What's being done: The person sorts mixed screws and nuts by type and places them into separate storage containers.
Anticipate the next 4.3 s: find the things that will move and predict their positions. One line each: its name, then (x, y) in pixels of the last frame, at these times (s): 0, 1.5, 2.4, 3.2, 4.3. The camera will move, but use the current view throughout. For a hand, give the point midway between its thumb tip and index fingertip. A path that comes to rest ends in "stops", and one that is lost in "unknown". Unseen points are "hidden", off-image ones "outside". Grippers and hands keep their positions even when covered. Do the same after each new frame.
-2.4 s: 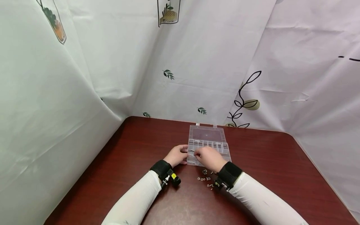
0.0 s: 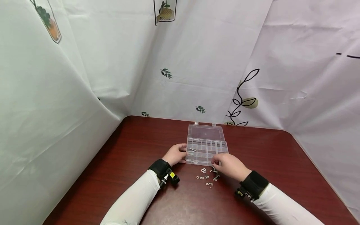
long silver screw: (217, 174) (217, 174) (216, 170) (196, 155) (190, 157)
right hand: (214, 167) (222, 176) (221, 173) (199, 159) (192, 159)

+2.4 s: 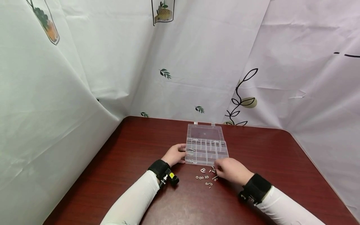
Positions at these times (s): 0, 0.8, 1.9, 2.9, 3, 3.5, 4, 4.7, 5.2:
long silver screw: (215, 170) (195, 155) (189, 157) (189, 161) (189, 161) hidden hidden hidden hidden
right hand: (220, 173) (198, 159) (191, 159) (200, 165) (203, 167) (215, 175) (219, 180) stops

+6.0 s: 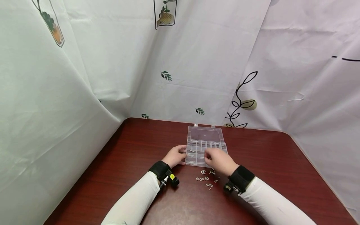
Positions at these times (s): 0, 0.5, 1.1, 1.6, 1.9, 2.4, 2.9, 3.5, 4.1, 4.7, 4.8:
long silver screw: (203, 157) (193, 148) (192, 147) (191, 146) (191, 143) (191, 143) (191, 143) (191, 143) hidden hidden hidden
right hand: (208, 161) (198, 151) (194, 151) (193, 152) (194, 152) (192, 151) (196, 154) (207, 172) (212, 191) stops

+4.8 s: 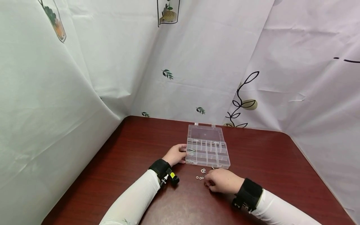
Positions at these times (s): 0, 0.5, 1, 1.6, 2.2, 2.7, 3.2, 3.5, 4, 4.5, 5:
tiny silver screw: (208, 186) (206, 173) (205, 154) (204, 148) (204, 148) hidden hidden hidden hidden hidden hidden
right hand: (211, 189) (209, 176) (209, 157) (206, 152) (206, 153) (204, 153) (207, 153) (212, 155) (220, 175) (222, 179) (223, 179)

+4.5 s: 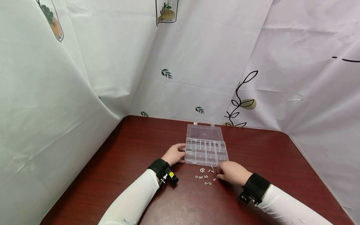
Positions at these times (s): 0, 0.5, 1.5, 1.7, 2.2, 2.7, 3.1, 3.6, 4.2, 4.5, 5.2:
tiny silver screw: (218, 176) (218, 175) (207, 155) (205, 152) (203, 150) (203, 150) hidden hidden hidden hidden hidden
right hand: (221, 178) (222, 178) (209, 158) (208, 155) (206, 154) (205, 154) (206, 153) (211, 158) (219, 181) (218, 182) (216, 176)

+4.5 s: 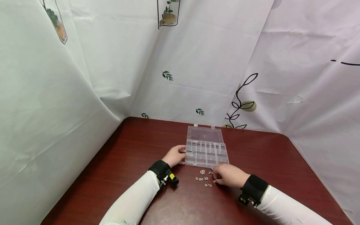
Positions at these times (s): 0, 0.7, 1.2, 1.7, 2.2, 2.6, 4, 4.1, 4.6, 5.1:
tiny silver screw: (215, 181) (212, 175) (207, 157) (203, 150) (203, 150) hidden hidden hidden hidden hidden
tiny silver screw: (208, 184) (208, 184) (208, 184) (208, 184) (208, 184) (208, 184) (208, 184) (208, 184) (207, 181) (205, 164)
right hand: (218, 183) (216, 178) (210, 159) (206, 153) (205, 154) (205, 153) (210, 188) (210, 188) (210, 185) (208, 167)

